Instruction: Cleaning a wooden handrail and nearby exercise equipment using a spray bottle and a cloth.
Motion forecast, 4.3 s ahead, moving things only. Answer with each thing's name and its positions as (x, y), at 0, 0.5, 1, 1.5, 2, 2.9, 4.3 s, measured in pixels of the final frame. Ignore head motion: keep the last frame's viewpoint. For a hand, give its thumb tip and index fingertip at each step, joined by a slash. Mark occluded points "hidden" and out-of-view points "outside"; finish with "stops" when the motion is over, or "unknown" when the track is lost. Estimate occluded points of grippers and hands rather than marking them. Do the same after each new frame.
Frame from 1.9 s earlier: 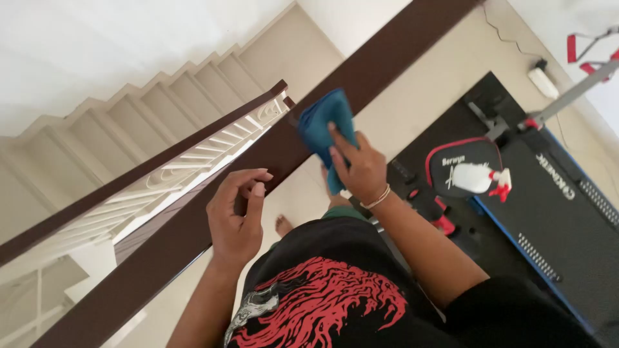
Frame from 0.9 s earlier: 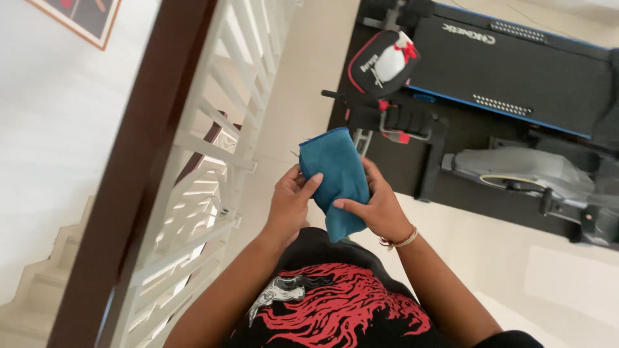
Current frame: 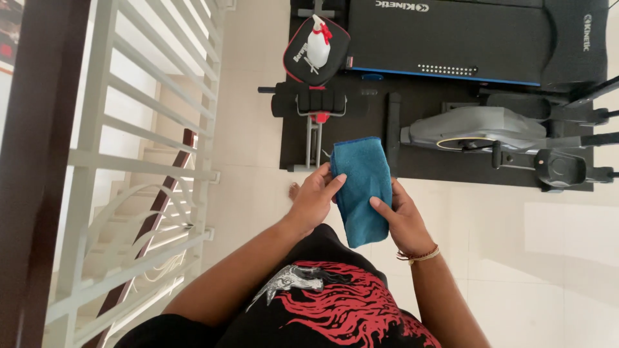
blue microfiber cloth: (362, 189) (366, 111) (404, 42) (368, 48) (339, 72) (334, 49) (341, 39)
white spray bottle with red nozzle: (318, 46) (318, 46) (318, 46) (318, 46) (316, 40) (317, 41) (292, 36)
left hand: (344, 176)/(349, 169) (351, 110)/(354, 106) (328, 36)/(328, 36) (326, 51)/(314, 45) (327, 37)/(317, 32) (321, 31)/(312, 19) (293, 19)/(282, 11)
right hand: (372, 201)/(372, 180) (373, 121)/(377, 108) (415, 50)/(415, 38) (369, 45)/(372, 42) (331, 75)/(333, 71) (332, 48)/(337, 47) (343, 36)/(349, 35)

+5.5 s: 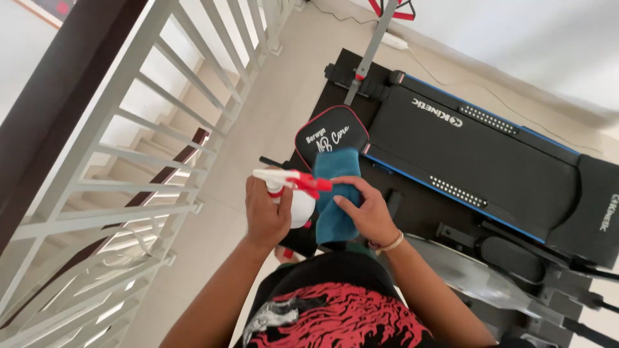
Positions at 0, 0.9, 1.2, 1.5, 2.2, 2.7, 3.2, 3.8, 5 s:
blue microfiber cloth: (337, 191) (361, 175) (366, 167) (401, 162) (385, 157) (380, 147) stops
white spray bottle with red nozzle: (292, 200) (365, 215) (374, 204) (349, 193) (354, 186) (356, 182) (358, 183) (360, 176) (367, 181)
left hand: (288, 186)/(279, 171) (357, 199)/(357, 174) (372, 196)/(388, 176) (366, 171)/(370, 163) (379, 174)/(375, 164) (382, 171)/(370, 167) (382, 176)/(369, 174) (383, 169)/(361, 174) (389, 175)/(373, 176)
right hand: (336, 201)/(335, 181) (344, 236)/(349, 186) (349, 228)/(355, 173) (397, 184)/(431, 134) (390, 156)/(396, 140) (408, 144)/(392, 133) stops

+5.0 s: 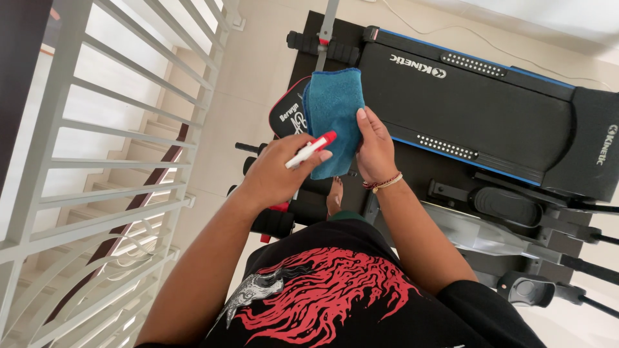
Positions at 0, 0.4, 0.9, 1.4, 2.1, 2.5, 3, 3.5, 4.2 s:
blue microfiber cloth: (334, 121) (338, 120) (346, 119) (370, 116) (366, 121) (358, 112) (307, 132) (200, 315) (138, 343)
white spray bottle with red nozzle: (299, 166) (295, 162) (308, 149) (303, 125) (310, 106) (307, 111) (279, 143) stops
left hand: (328, 154)/(316, 157) (323, 152)/(305, 157) (333, 138)/(323, 140) (309, 109)/(304, 98) (318, 103)/(303, 88) (315, 126)/(295, 106) (273, 146)/(280, 144) (187, 324)/(192, 302) outside
right hand: (362, 112)/(347, 105) (367, 111)/(352, 106) (373, 110)/(358, 107) (393, 106)/(379, 103) (386, 110)/(374, 110) (379, 100)/(364, 101) (313, 148)/(311, 115) (207, 330)/(196, 296) (143, 338)/(138, 335)

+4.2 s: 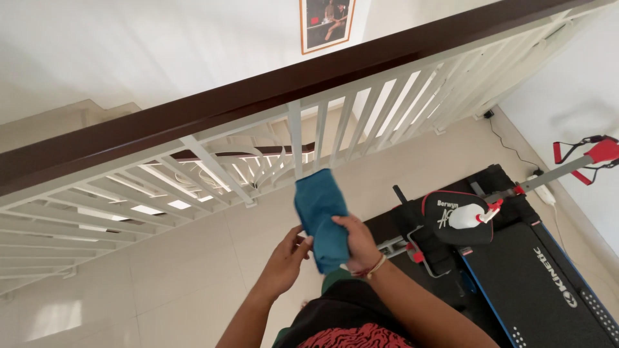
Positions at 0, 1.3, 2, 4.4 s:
blue microfiber cloth: (322, 217) (321, 54) (240, 75) (179, 90)
left hand: (310, 238)/(311, 232) (293, 126)/(292, 120) (242, 130)/(241, 125) unknown
right hand: (336, 218)/(322, 214) (313, 71)/(313, 55) (244, 97)/(242, 79) (182, 113)/(173, 98)

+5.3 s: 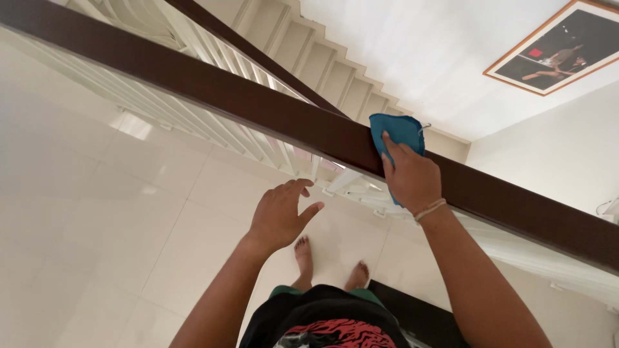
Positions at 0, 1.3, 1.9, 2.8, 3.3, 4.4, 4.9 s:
blue microfiber cloth: (398, 141) (314, 135) (342, 136) (349, 127) (356, 120) (405, 159) (456, 179)
left hand: (320, 206)/(311, 185) (321, 196)/(310, 174) (321, 208)/(317, 178) (340, 184)/(327, 170) (341, 189)/(326, 171) (361, 201)/(350, 178) (374, 201)/(364, 177)
right hand: (375, 158)/(375, 134) (327, 162)/(312, 138) (338, 169)/(324, 146) (347, 152)/(335, 127) (352, 134)/(342, 116) (378, 135)/(380, 140) (424, 151)/(425, 155)

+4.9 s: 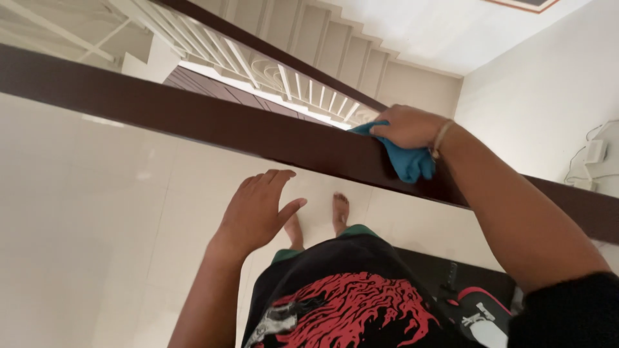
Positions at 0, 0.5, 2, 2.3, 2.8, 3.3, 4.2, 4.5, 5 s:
blue microfiber cloth: (404, 153) (436, 159) (501, 196) (413, 202) (398, 187) (390, 182) (295, 151) (239, 127) (249, 119)
left hand: (302, 201)/(292, 173) (316, 207)/(309, 177) (316, 239)/(320, 210) (306, 251)/(311, 222) (306, 258)/(309, 228) (303, 250)/(302, 221) (205, 218)/(208, 190) (171, 201)/(177, 174) (153, 197)/(157, 173)
right hand: (367, 127)/(373, 128) (401, 134)/(407, 139) (480, 198)/(495, 190) (426, 197)/(442, 201) (411, 185)/(420, 187) (398, 180)/(406, 174) (310, 158)/(309, 148) (260, 138)/(254, 132) (263, 137)/(257, 131)

